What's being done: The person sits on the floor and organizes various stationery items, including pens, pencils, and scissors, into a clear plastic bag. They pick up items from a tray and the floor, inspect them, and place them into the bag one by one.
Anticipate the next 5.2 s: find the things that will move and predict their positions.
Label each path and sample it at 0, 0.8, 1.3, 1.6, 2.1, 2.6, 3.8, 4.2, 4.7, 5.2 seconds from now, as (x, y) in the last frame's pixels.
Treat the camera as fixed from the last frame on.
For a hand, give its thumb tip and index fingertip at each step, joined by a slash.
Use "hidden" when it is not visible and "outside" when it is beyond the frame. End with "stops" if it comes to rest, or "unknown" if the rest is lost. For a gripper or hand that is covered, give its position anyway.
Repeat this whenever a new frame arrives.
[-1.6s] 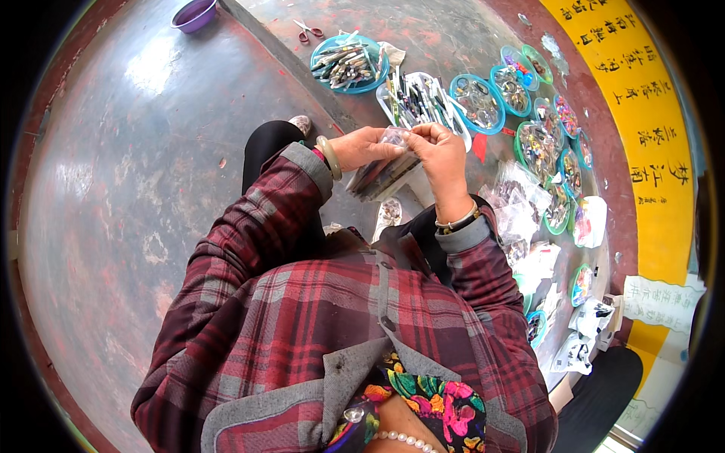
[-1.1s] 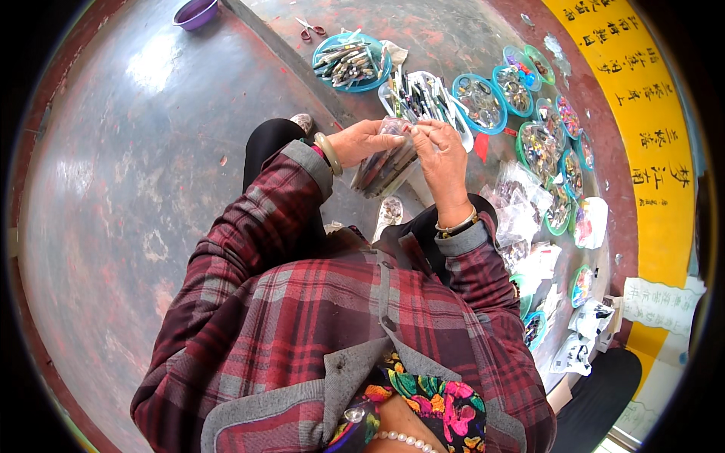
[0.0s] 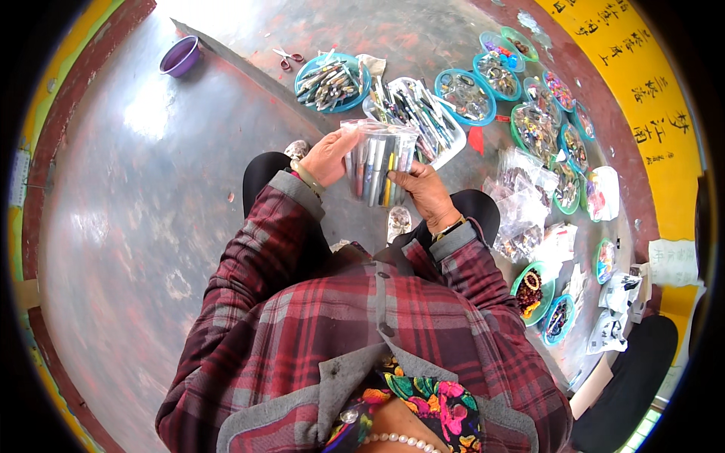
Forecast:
clear plastic bag of pens: (378, 163) (377, 159) (362, 146) (364, 146) (369, 148) (375, 155) (377, 177) (376, 181) (378, 178) (378, 170)
white pen: hidden hidden hidden hidden hidden (459, 150) (455, 156) (440, 160) (407, 169) hidden
left hand: (360, 132)/(378, 129) (378, 170)/(384, 139) (360, 161)/(366, 133) (363, 155)/(367, 131) (366, 160)/(371, 138) (373, 163)/(379, 142) (374, 190)/(385, 171) (377, 192)/(389, 174) (376, 184)/(390, 164) (376, 174)/(390, 151)
right hand: (391, 175)/(384, 166) (393, 175)/(383, 166) (422, 139)/(422, 137) (420, 141)/(420, 142) (431, 144)/(432, 143) (472, 158)/(469, 152) (478, 147)/(472, 134) (455, 149)/(450, 135) (422, 156)/(425, 145) (420, 146)/(412, 141)

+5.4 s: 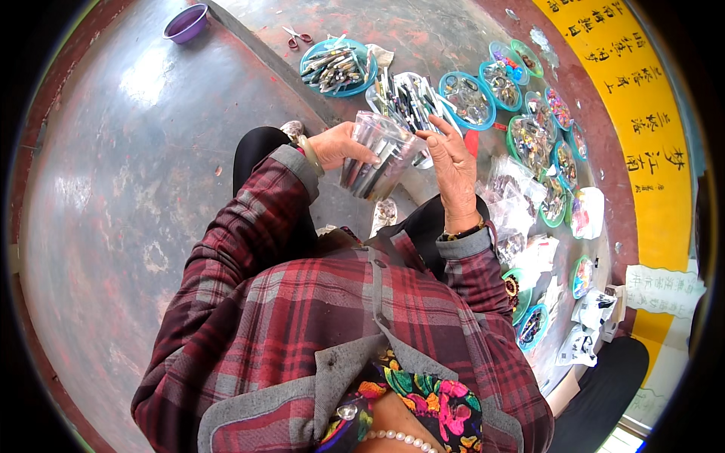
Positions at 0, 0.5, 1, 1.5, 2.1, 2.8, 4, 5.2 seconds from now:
clear plastic bag of pens: (379, 156) (375, 155) (369, 133) (372, 135) (368, 135) (372, 139) (374, 167) (374, 161)
thick black pen: hidden hidden hidden hidden (438, 193) (409, 191) (451, 140) (395, 155)
left hand: (378, 159)/(395, 138) (372, 155)/(389, 132) (364, 132)/(371, 116) (367, 133)/(376, 113) (364, 135)/(374, 117) (367, 141)/(381, 124) (367, 175)/(384, 161) (372, 163)/(388, 148)
right hand: (430, 141)/(422, 132) (415, 138)/(410, 125) (421, 159)/(417, 156) (417, 147)/(417, 149) (462, 167)/(453, 156) (438, 214)/(437, 201) (473, 120)/(465, 112) (417, 131)/(418, 128)

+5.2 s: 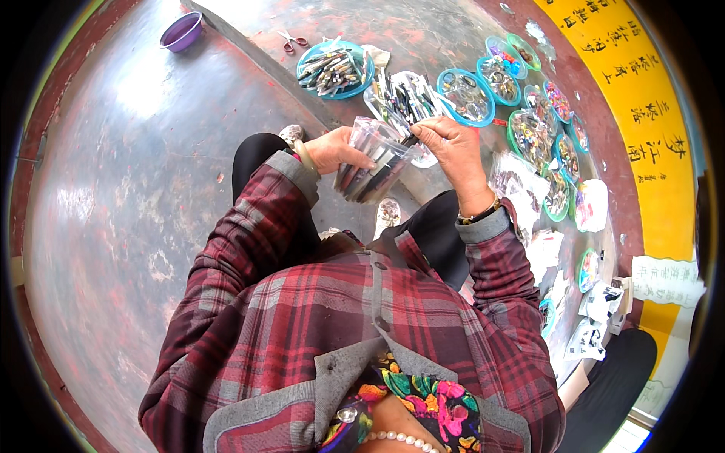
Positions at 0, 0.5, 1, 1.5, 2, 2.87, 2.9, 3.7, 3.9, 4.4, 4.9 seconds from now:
clear plastic bag of pens: (373, 162) (372, 157) (373, 155) (376, 150) (381, 142) (403, 142) (401, 141) (394, 149) (385, 133) (353, 106) (355, 114)
thick black pen: (393, 155) (380, 168) (378, 167) (383, 163) (392, 160) (410, 155) (409, 154) (402, 163) (394, 143) (360, 114) (364, 120)
left hand: (371, 164)/(387, 148) (370, 160)/(385, 143) (371, 154)/(385, 136) (369, 153)/(385, 128) (366, 149)/(381, 119) (401, 150)/(408, 116) (399, 148)/(407, 115) (394, 160)/(405, 131) (380, 138)/(389, 110) (344, 104)/(351, 85) (348, 109)/(358, 93)
right hand: (414, 130)/(415, 127) (403, 136)/(411, 138) (407, 136)/(406, 130) (408, 134)/(402, 122) (421, 129)/(417, 124) (464, 122)/(453, 110) (461, 122)/(451, 108) (411, 130)/(415, 124) (448, 85)/(446, 82) (418, 148)/(423, 145) (431, 154)/(432, 152)

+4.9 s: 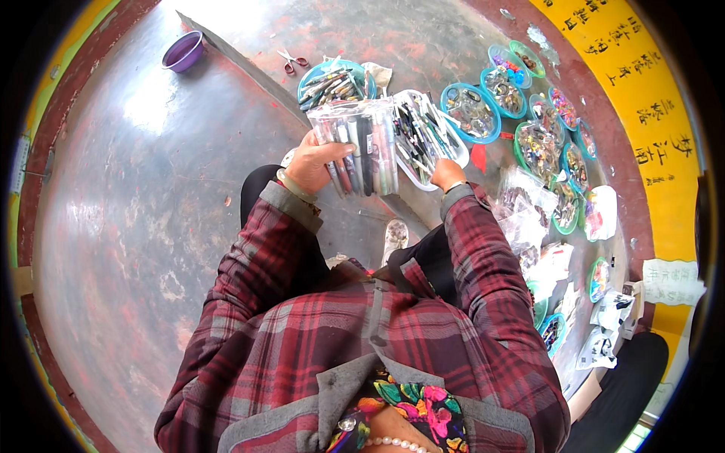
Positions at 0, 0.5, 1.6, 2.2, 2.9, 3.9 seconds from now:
clear plastic bag of pens: (356, 148) (351, 147) (373, 185) (376, 181) (372, 177) (362, 153)
thick black pen: (365, 154) (355, 157) (374, 197) (375, 192) (371, 188) (368, 162)
pale pink translucent pen: hidden (454, 175) (440, 128) (411, 160) (392, 184) hidden
left hand: (347, 144)/(358, 125) (336, 147)/(356, 117) (365, 187)/(389, 161) (365, 179)/(389, 158) (365, 170)/(385, 146) (352, 148)/(363, 127)
right hand: (438, 175)/(439, 172) (459, 169)/(451, 156) (471, 93)/(456, 87) (421, 125)/(422, 114) (402, 139)/(411, 145) (431, 165)/(433, 164)

